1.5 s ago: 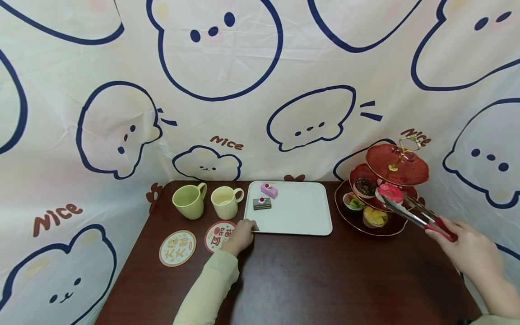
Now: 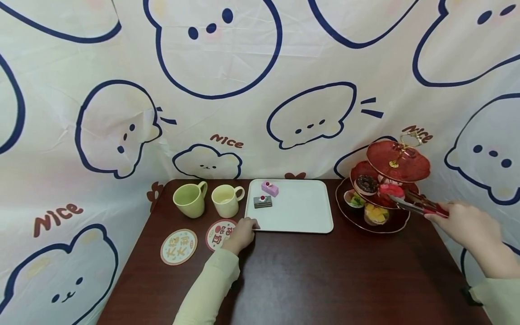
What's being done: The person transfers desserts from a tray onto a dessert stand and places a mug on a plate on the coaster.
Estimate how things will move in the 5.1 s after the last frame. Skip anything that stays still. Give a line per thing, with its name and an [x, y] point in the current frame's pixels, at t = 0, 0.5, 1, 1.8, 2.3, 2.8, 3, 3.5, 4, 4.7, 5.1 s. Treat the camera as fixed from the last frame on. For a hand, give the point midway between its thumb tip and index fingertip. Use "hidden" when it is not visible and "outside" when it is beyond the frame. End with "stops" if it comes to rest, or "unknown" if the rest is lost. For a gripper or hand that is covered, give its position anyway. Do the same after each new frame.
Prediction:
metal tongs with red handles: [421, 204] [422, 205] [423, 206] [424, 208] [420, 209] [406, 207] [399, 206] [368, 203] [340, 199] [300, 206] [287, 205]
right hand: [431, 212] [433, 214] [435, 214] [439, 216] [435, 218] [419, 219] [410, 217] [378, 211] [348, 206] [305, 209] [296, 208]

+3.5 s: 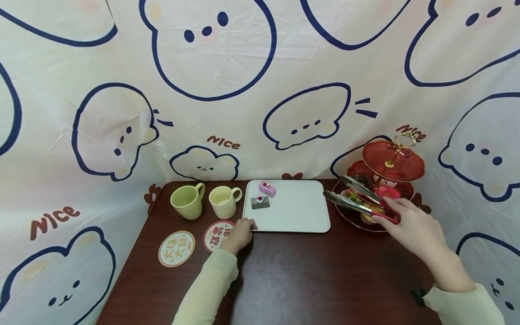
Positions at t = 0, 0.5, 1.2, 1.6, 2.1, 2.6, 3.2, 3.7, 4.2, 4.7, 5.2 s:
metal tongs with red handles: [363, 201] [336, 199] [296, 206] [284, 205] [283, 204] [279, 205] [278, 206] [282, 208] [292, 205] [300, 203] [311, 199]
chocolate cake slice with cherry: [260, 202] [260, 202] [260, 202] [260, 202] [260, 202] [259, 202] [261, 201] [265, 202] [275, 199] [281, 195] [290, 190]
right hand: [373, 209] [344, 205] [302, 209] [293, 208] [288, 208] [287, 211] [284, 211] [290, 213] [301, 210] [311, 208] [324, 206]

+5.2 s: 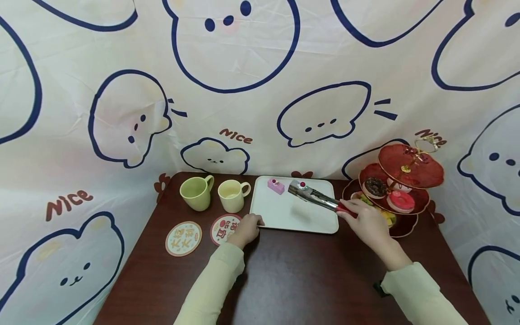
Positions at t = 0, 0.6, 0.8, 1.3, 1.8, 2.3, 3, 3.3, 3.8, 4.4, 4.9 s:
metal tongs with red handles: [323, 200] [353, 189] [368, 184] [401, 177] [431, 179] [429, 178] [434, 180] [438, 181] [434, 179] [389, 183] [352, 184]
chocolate cake slice with cherry: [301, 189] [328, 175] [342, 167] [374, 159] [403, 158] [403, 161] [400, 164] stops
right hand: [336, 207] [368, 199] [384, 194] [418, 191] [450, 192] [448, 195] [450, 195] [454, 196] [450, 195] [400, 195] [363, 194]

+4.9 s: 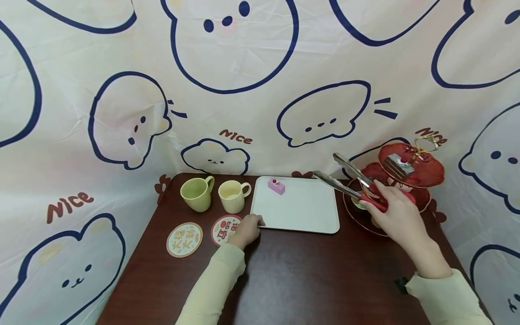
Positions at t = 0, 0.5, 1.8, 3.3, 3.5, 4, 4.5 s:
metal tongs with red handles: [353, 183] [323, 188] [293, 193] [297, 193] [299, 193] [306, 192] [316, 192]
pink cake slice with cherry: [276, 186] [276, 186] [276, 185] [281, 185] [282, 185] [287, 183] [295, 181]
right hand: [364, 194] [332, 195] [297, 202] [302, 202] [304, 201] [313, 200] [325, 198]

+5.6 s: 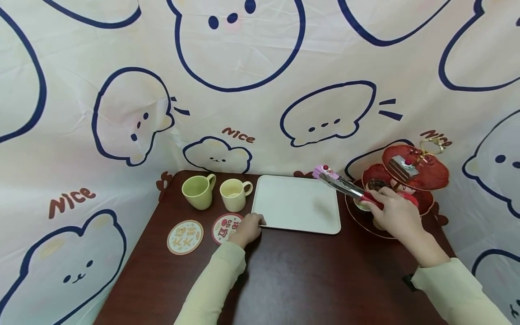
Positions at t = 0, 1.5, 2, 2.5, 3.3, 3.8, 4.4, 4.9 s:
metal tongs with red handles: [352, 189] [444, 194] [466, 192] [487, 191] [453, 179] [450, 178] [453, 179] [461, 183]
pink cake slice with cherry: [325, 173] [409, 165] [433, 164] [457, 164] [424, 160] stops
right hand: [363, 199] [458, 205] unknown

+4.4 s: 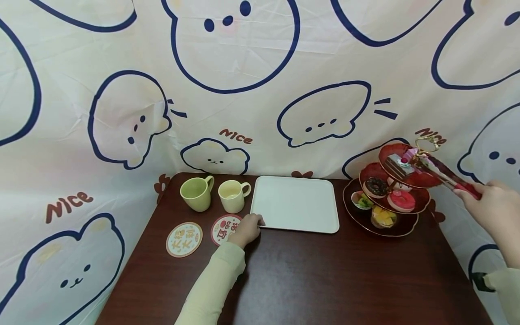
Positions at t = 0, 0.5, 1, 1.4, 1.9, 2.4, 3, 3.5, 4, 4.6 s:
metal tongs with red handles: [448, 176] [456, 179] [463, 186] [458, 188] [432, 186] [384, 189] [332, 192] [312, 199] [302, 203] [298, 203]
right hand: [466, 195] [470, 196] [479, 200] [476, 201] [446, 203] [393, 201] [339, 202] [318, 206] [309, 209] [304, 210]

